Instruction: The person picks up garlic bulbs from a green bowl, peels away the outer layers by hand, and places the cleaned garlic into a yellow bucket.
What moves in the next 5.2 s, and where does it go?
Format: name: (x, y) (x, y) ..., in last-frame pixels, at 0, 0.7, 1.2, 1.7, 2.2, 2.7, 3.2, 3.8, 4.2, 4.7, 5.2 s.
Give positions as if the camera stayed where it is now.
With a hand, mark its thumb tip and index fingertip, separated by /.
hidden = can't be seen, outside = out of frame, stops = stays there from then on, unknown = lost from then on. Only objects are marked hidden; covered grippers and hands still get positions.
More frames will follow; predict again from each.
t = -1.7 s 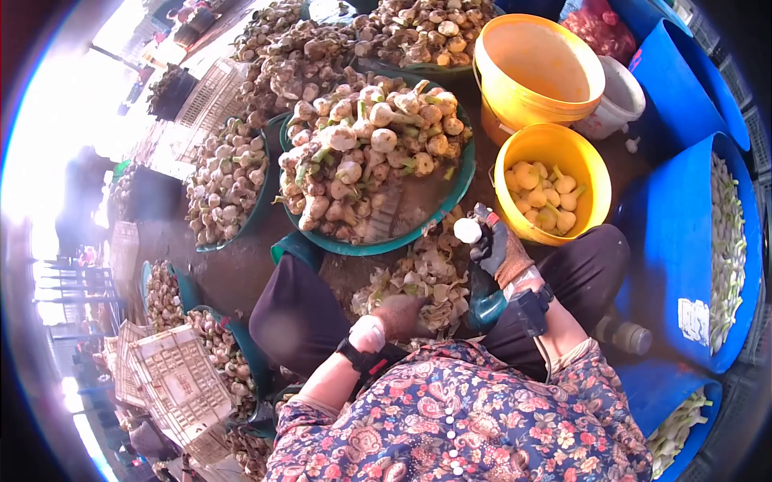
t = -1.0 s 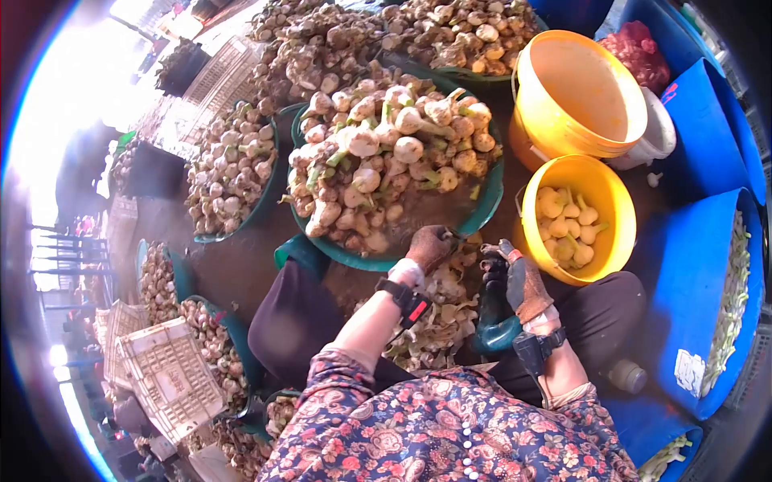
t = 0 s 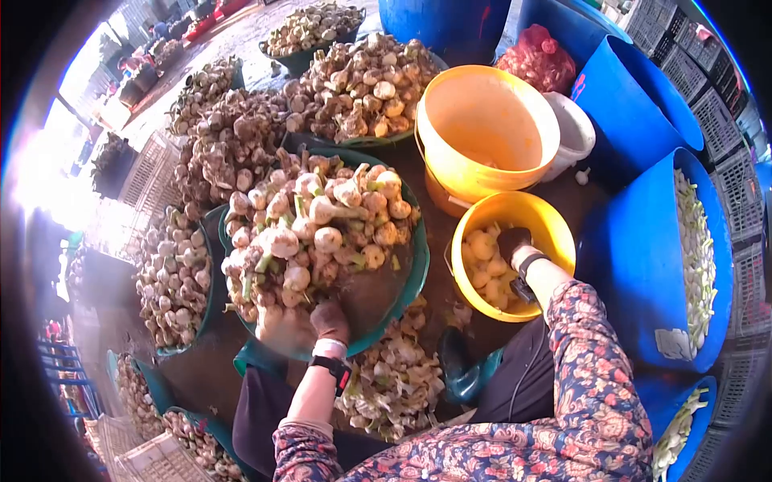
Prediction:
garlic bulb with long green stem: hidden (366, 332) (394, 372) (409, 365) (393, 373) (424, 334) (410, 348) (403, 367) (417, 373) (424, 332) (449, 267)
left hand: (333, 303)/(332, 296) (370, 348)/(361, 320) (408, 388)/(395, 361) (401, 378)/(389, 356) (393, 388)/(393, 377) (410, 435)/(411, 420) (401, 352)/(402, 340) (384, 373)/(375, 350) (403, 383)/(402, 373) (418, 352)/(408, 327) (400, 318)/(385, 292)
right hand: (504, 244)/(504, 237) (445, 293)/(435, 324) (410, 352)/(405, 366) (404, 343)/(402, 353) (405, 385)/(387, 382) (435, 311)/(430, 320) (413, 353)/(420, 345) (414, 364)/(410, 351) (414, 359)/(410, 353) (439, 309)/(440, 329) (482, 262)/(463, 272)

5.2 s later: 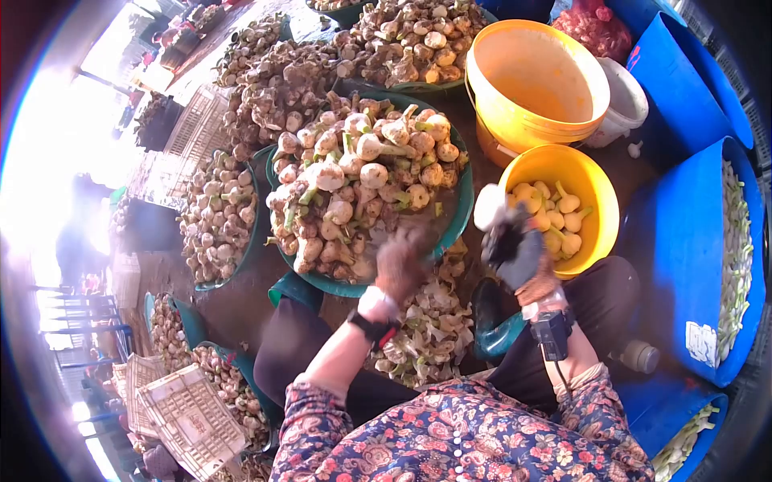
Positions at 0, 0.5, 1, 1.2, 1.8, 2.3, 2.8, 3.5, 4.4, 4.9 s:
garlic bulb with green stem: hidden hidden hidden hidden (441, 288) (423, 307) (439, 310) (450, 278) (464, 282) hidden
left hand: (436, 256)/(425, 229) (421, 219)/(419, 215) (441, 253)/(426, 245) (459, 284)/(453, 273) (438, 296)/(439, 280) (438, 323)/(428, 293) (435, 320)/(424, 290) (435, 368)/(437, 360) (395, 393)/(396, 377) (401, 252)/(378, 230)
right hand: (524, 206)/(504, 214) (484, 228)/(465, 248) (493, 230)/(474, 250) (499, 223)/(479, 240) (469, 248)/(471, 266) (441, 295)/(446, 309) (437, 294)/(437, 300) (467, 270)/(463, 263) (480, 252)/(470, 270) (489, 242)/(438, 274)

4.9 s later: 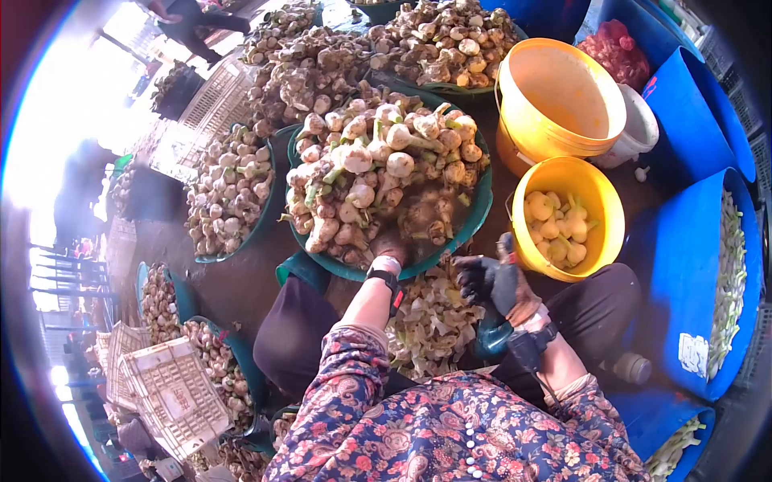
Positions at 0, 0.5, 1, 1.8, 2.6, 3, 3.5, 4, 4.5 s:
large garlic bulb with green stem: hidden (448, 293) (462, 289) (445, 288) (479, 266) (461, 275) (453, 283) (443, 299) (433, 295)
left hand: (417, 242)/(395, 220) (454, 306)/(445, 277) (472, 316)/(445, 266) (433, 296)/(438, 286) (411, 346)/(398, 322) (449, 278)/(451, 262) (415, 290)/(416, 288) (413, 303)/(423, 300) (431, 284)/(427, 270)
right hand: (511, 235)/(459, 262) (453, 275)/(461, 283) (466, 278)/(459, 275) (458, 302)/(449, 285) (498, 250)/(485, 257) (479, 274)/(463, 269) (479, 276)/(456, 273) (462, 290)/(452, 287) (455, 295)/(446, 298)

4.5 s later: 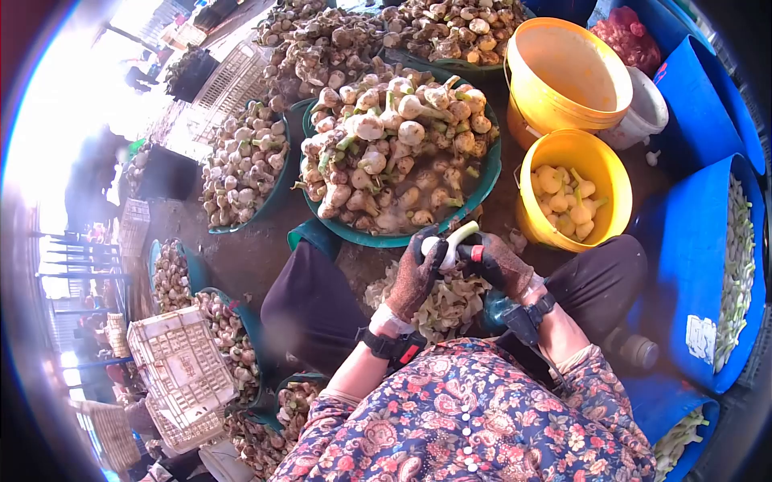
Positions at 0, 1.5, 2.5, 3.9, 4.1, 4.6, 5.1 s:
left hand: (437, 240)/(434, 229) (462, 268)/(445, 234) (432, 256)/(435, 249) (456, 242)/(454, 234) (463, 265)/(452, 240) (467, 270)/(454, 236) (433, 254)/(437, 246)
right hand: (460, 251)/(452, 255) (463, 232)/(459, 248) (454, 259)/(443, 235) (456, 229)/(464, 241) (458, 238)/(466, 246) (468, 226)/(450, 253) (448, 263)/(446, 239)

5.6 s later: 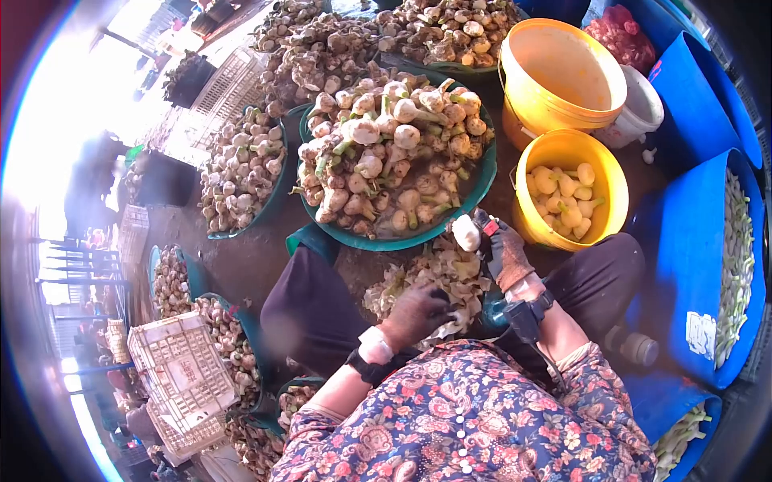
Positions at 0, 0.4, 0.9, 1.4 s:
garlic bulb with short stem: (466, 233) (448, 254) (475, 238) (469, 226)
left hand: (444, 316)/(444, 303) (446, 258)/(444, 235) (451, 316)/(446, 304) (469, 240)/(454, 246)
right hand: (477, 216)/(476, 227) (459, 231)/(453, 234) (488, 210)/(479, 229) (488, 209)/(482, 227)

